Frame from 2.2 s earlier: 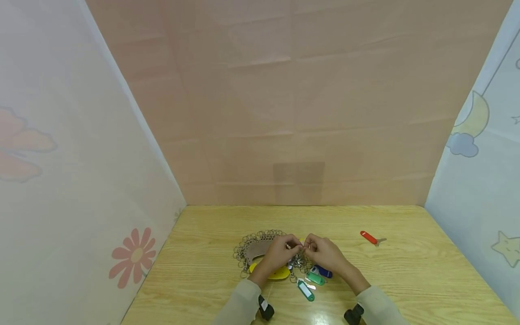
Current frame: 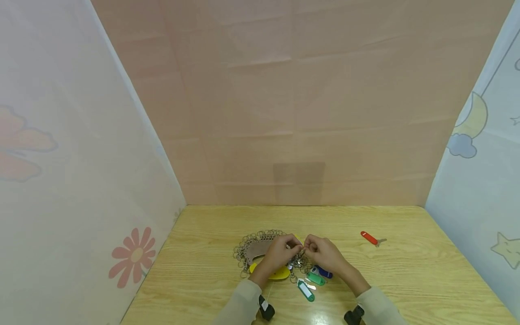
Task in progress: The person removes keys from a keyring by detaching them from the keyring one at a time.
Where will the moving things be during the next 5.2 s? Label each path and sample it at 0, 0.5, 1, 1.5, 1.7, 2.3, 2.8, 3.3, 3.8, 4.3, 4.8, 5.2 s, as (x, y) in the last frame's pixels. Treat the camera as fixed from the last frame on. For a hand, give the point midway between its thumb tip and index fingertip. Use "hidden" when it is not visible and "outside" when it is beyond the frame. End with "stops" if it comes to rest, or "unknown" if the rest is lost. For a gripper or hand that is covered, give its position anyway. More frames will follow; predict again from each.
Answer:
key with yellow tag: (306, 250) (305, 251) (306, 250) (305, 249) (305, 249) (305, 246) (305, 246) (313, 241) (325, 235) (340, 232) (355, 229) (366, 229)
right hand: (310, 254) (310, 255) (310, 254) (309, 254) (309, 254) (308, 250) (311, 245) (320, 238) (333, 232) (348, 228) (365, 225) (375, 225)

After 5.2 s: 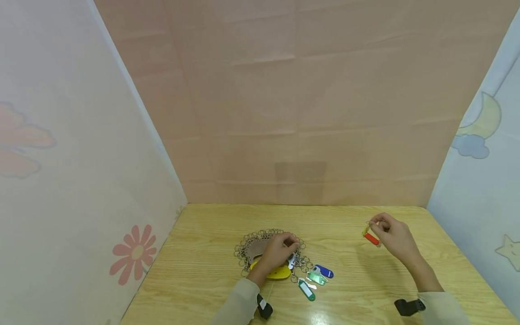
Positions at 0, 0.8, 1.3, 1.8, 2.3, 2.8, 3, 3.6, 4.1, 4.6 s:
key with yellow tag: (367, 229) (376, 238) (368, 241) (369, 245) stops
left hand: (304, 248) (304, 248) (303, 248) (303, 248) (303, 247) (301, 247) (300, 247) (304, 252) (310, 262) (312, 268)
right hand: (376, 225) (386, 234) (386, 241) (389, 243) (379, 241) (359, 245) (352, 249) (333, 258) (322, 265) (319, 273)

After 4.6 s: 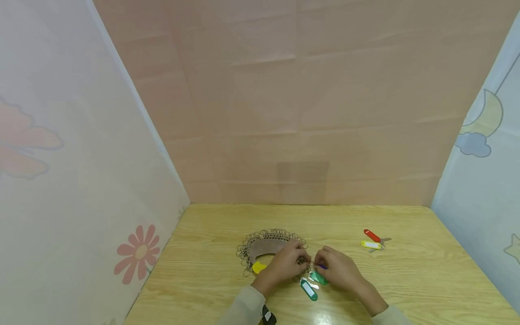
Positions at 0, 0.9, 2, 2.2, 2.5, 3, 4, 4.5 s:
key with blue tag: (323, 266) hidden (313, 258) (313, 258) (313, 259) (314, 261) stops
right hand: (321, 272) (320, 265) (318, 259) stops

